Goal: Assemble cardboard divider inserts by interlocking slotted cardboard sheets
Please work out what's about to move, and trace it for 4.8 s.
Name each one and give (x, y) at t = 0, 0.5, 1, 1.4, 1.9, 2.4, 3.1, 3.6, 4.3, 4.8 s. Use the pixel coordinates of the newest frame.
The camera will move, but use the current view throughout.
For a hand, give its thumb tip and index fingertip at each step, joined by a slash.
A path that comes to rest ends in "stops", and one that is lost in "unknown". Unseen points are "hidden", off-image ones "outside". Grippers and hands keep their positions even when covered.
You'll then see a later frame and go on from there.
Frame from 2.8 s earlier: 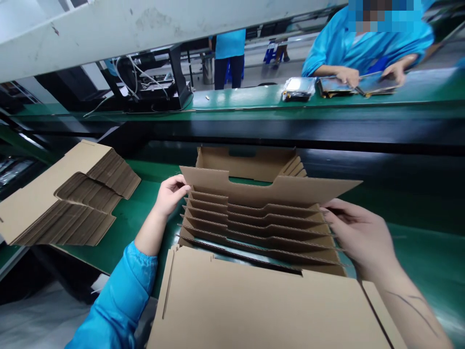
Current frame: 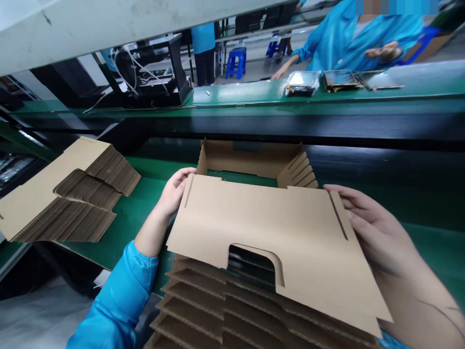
slotted cardboard sheet: (265, 238) (264, 256) (264, 250) (263, 246) (260, 233) (264, 222) (269, 187) (267, 181) (259, 184) (255, 189)
left hand: (192, 177)/(194, 172) (186, 186)/(188, 185) (186, 180)/(189, 181) (185, 187)/(188, 177) (191, 182)/(189, 178) (191, 181)/(190, 179) (190, 179)/(187, 184) (192, 183)/(187, 187) (198, 189)/(190, 190) unknown
right hand: (333, 206)/(323, 190) (350, 223)/(328, 211) unknown

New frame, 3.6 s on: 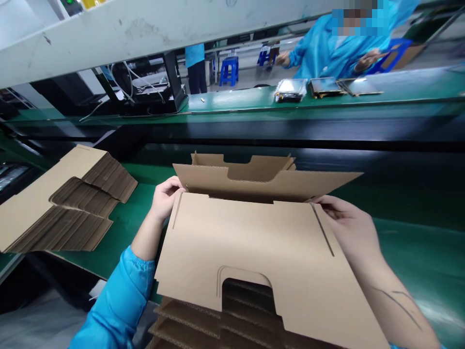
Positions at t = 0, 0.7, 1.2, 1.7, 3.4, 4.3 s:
slotted cardboard sheet: (258, 184) (251, 188) (248, 193) (243, 198) hidden hidden
slotted cardboard sheet: (254, 252) (254, 252) (254, 252) (254, 252) (256, 175) (254, 177)

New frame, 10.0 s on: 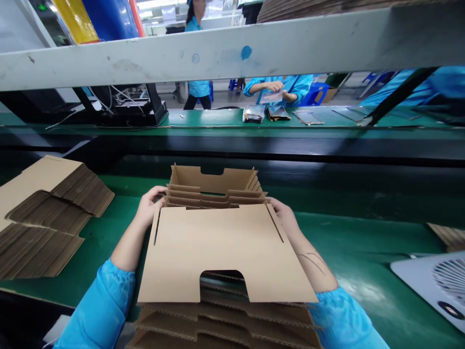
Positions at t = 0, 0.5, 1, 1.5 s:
small stack of slotted cardboard sheets: (222, 250) (224, 216) (220, 209) (224, 195)
left hand: (170, 199)/(169, 193) (160, 193)/(164, 180) (162, 201)/(159, 193) (156, 202)/(162, 189)
right hand: (257, 206)/(258, 203) (276, 201)/(264, 188) (284, 206)/(274, 210) unknown

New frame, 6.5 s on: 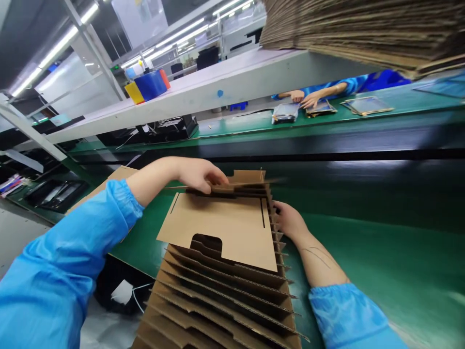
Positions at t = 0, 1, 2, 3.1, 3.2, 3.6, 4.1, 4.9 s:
slotted cardboard sheet: (225, 187) (230, 160) (231, 170) (231, 171) (231, 172) (232, 172) (235, 174) (238, 177)
left hand: (209, 197)/(230, 185) (211, 157)/(210, 157) (214, 171)/(218, 172) (216, 172)/(218, 173) (215, 173)/(218, 174) (215, 176)/(216, 179) (233, 174)/(227, 175) (243, 183)/(240, 180)

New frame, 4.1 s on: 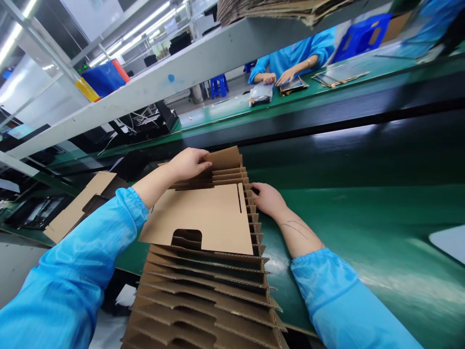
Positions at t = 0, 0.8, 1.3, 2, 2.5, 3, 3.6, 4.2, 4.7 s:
slotted cardboard sheet: (200, 217) (200, 217) (202, 206) (203, 148) (204, 155) (204, 158) (207, 159) (202, 157) (201, 153)
left hand: (210, 164)/(206, 165) (220, 171)/(219, 168) (185, 218)/(207, 193) (187, 152)/(187, 152) (192, 163)/(194, 164) (195, 167)/(198, 166) (208, 158)/(206, 154) (197, 145)/(196, 144) (189, 139)/(186, 140)
right hand: (247, 192)/(244, 191) (247, 192)/(244, 192) (247, 192)/(244, 191) (246, 192)/(243, 191) (246, 191)/(243, 191) (247, 192)/(244, 191) (245, 183)/(240, 184) (241, 188)/(239, 190) (241, 189)/(238, 191)

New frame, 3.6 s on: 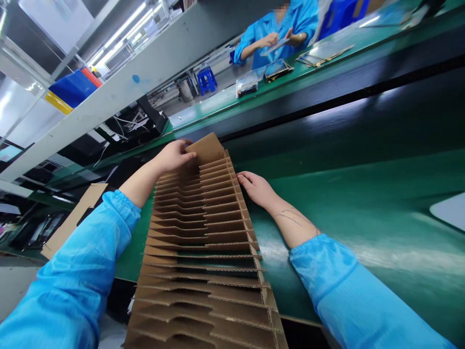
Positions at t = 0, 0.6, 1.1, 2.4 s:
left hand: (195, 157)/(194, 153) (182, 145)/(181, 145) (172, 141)/(170, 142) (199, 159)/(203, 158)

